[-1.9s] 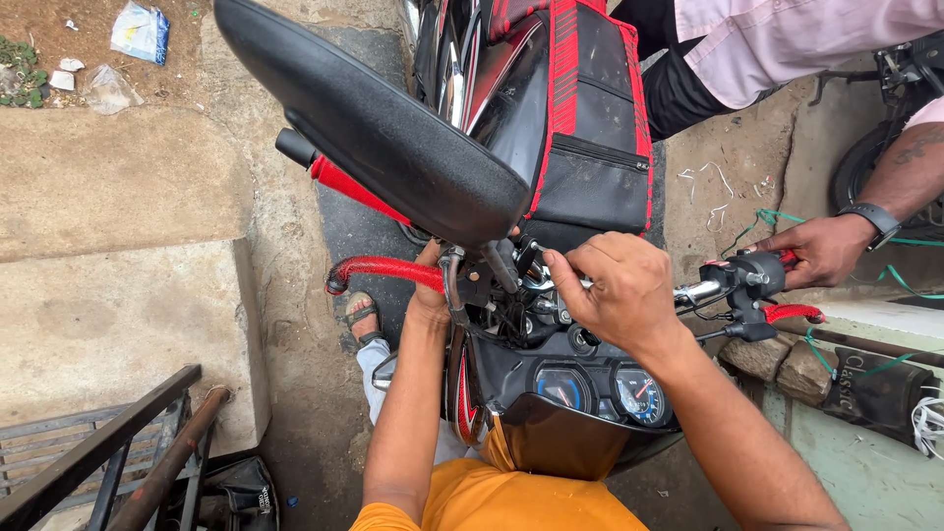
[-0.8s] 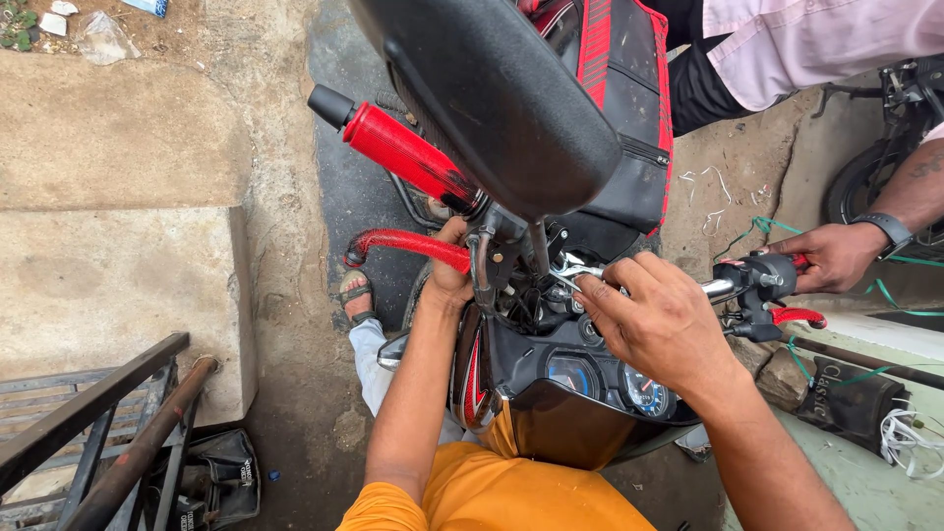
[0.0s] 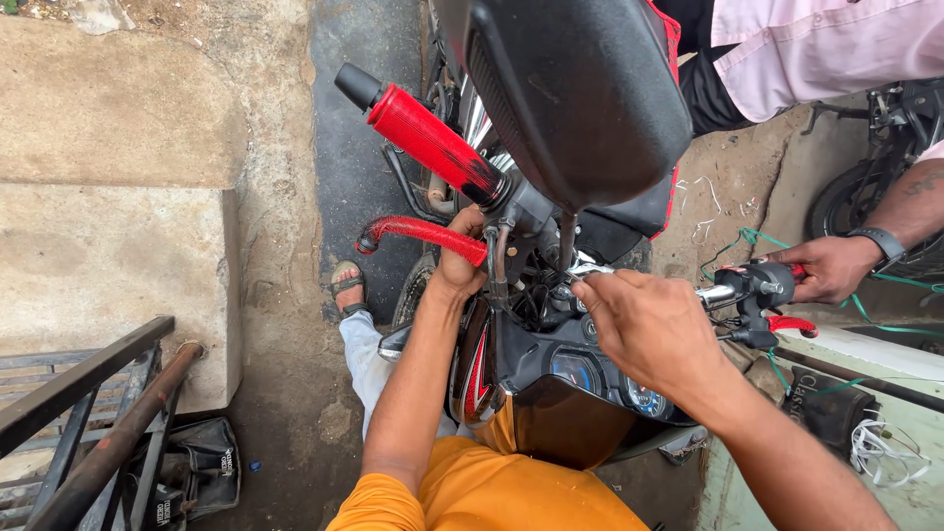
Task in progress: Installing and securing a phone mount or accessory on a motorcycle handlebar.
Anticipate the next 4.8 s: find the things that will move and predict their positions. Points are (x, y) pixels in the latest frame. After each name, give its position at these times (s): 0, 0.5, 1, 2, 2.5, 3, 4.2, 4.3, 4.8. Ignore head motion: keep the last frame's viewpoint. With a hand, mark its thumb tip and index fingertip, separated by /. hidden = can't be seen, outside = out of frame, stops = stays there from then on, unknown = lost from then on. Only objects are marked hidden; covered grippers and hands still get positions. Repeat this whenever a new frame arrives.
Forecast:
right hand: (579, 295)/(593, 295) (580, 299)/(592, 288) (583, 313)/(578, 287) (573, 293)/(585, 274) (594, 270)/(590, 265) (580, 269)/(589, 278) (578, 292)/(580, 271) (579, 302)/(582, 271) (580, 288)/(590, 264)

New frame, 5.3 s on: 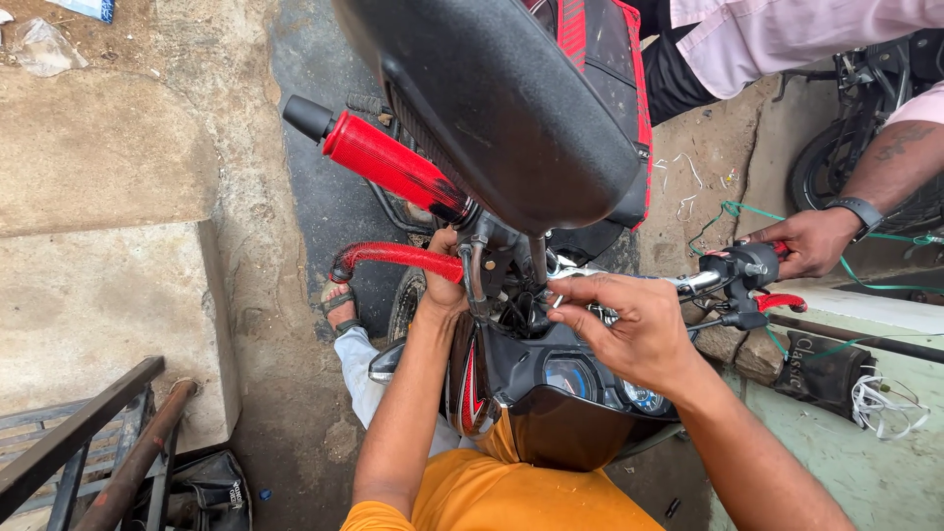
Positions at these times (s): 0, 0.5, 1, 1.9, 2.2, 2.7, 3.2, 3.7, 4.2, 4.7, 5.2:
small silver Allen key: (556, 299) (554, 281) (565, 297) (562, 296) (557, 275) (556, 284) (550, 289) (558, 272) (556, 304) (555, 279) (557, 301)
right hand: (557, 309)/(557, 282) (558, 292)/(572, 283) (557, 317)/(563, 285) (552, 313)/(555, 284) (550, 295)/(559, 271) (552, 299)/(561, 262) (548, 303)/(559, 287) (560, 293)/(563, 273) (563, 314)/(558, 287) (565, 294)/(571, 269) (559, 309)/(558, 285)

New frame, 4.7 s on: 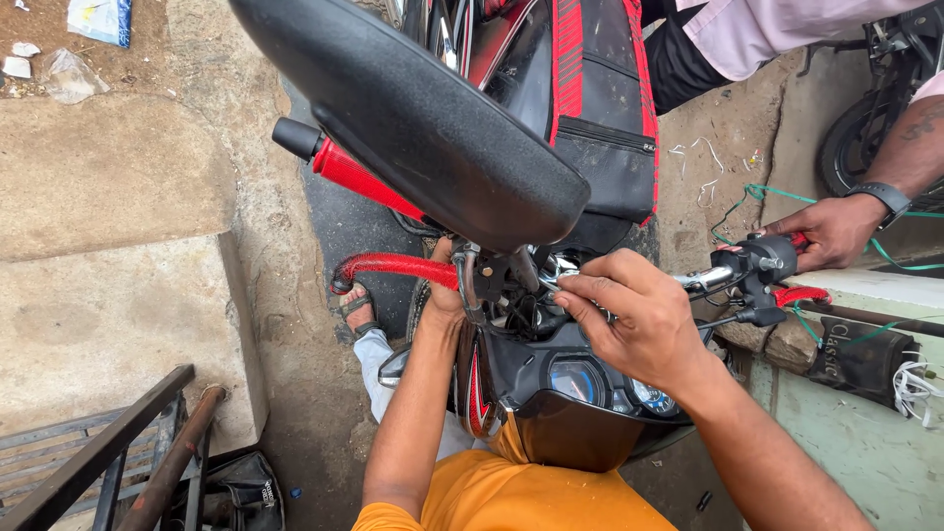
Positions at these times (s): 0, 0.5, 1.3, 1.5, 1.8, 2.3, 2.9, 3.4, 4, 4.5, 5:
small silver Allen key: (549, 285) (552, 306) (549, 302) (545, 300) (542, 287) (546, 305) (553, 295) (548, 305) (545, 288) stops
left hand: (459, 237)/(493, 235) (447, 236)/(490, 226) (456, 236)/(488, 232) (456, 237)/(487, 233) (457, 272)/(483, 270) (454, 239)/(481, 234) (465, 249)/(474, 246) (460, 239)/(483, 237) (462, 241)/(482, 237) (456, 240)/(478, 236) (455, 237)/(480, 233)
right hand: (560, 299)/(563, 274) (554, 313)/(553, 290) (552, 308)/(553, 286) (548, 311)/(553, 287) (558, 295)/(560, 275) (547, 317)/(550, 296) (558, 301)/(557, 287) (554, 315)/(547, 292) (553, 301)/(559, 276) (550, 292)/(558, 285) (547, 293)/(548, 284)

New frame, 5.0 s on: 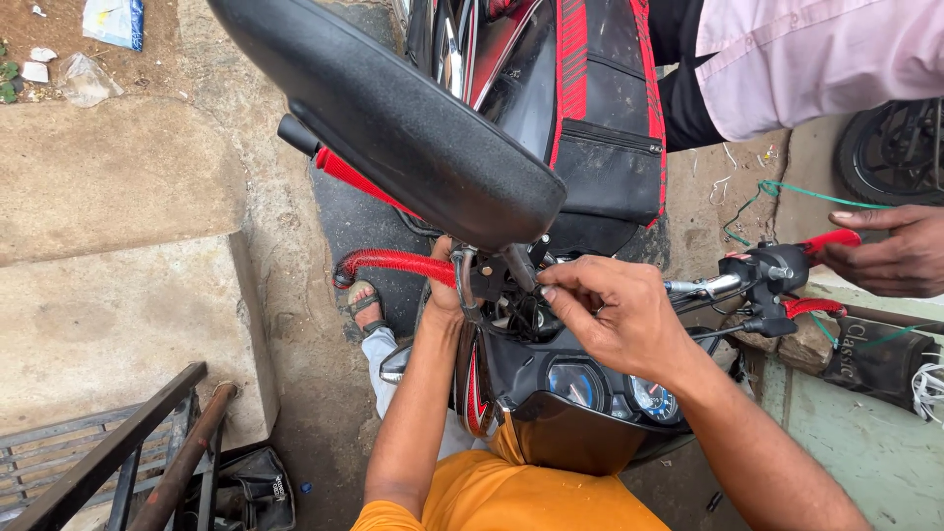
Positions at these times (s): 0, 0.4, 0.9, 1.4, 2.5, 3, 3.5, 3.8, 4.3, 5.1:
small silver Allen key: (541, 288) (552, 279) (537, 279) hidden (550, 308) (553, 293) (552, 298) (537, 289) stops
right hand: (549, 294)/(551, 284) (565, 291)/(571, 275) (566, 299)/(545, 284) (559, 301)/(546, 276) (553, 320)/(547, 295) (552, 295)/(554, 274) (550, 311)/(552, 283) (532, 300)/(547, 286) (547, 295)/(560, 284) (525, 298)/(556, 299)

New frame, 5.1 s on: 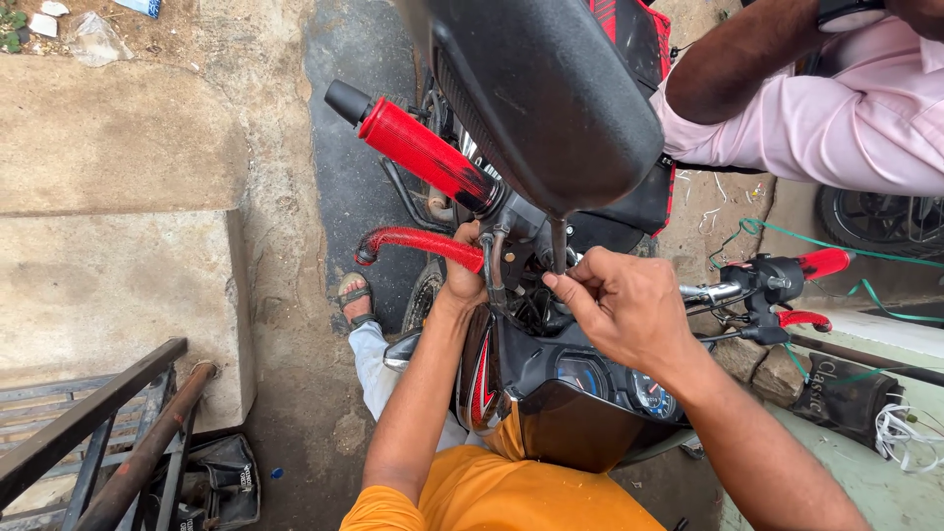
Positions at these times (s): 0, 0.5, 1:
small silver Allen key: (562, 274) (583, 270) (588, 258)
left hand: (482, 224)/(507, 224) (484, 222)/(503, 231) (494, 209)/(530, 219)
right hand: (551, 284)/(580, 287) (614, 251)/(621, 268) (599, 277)/(613, 270)

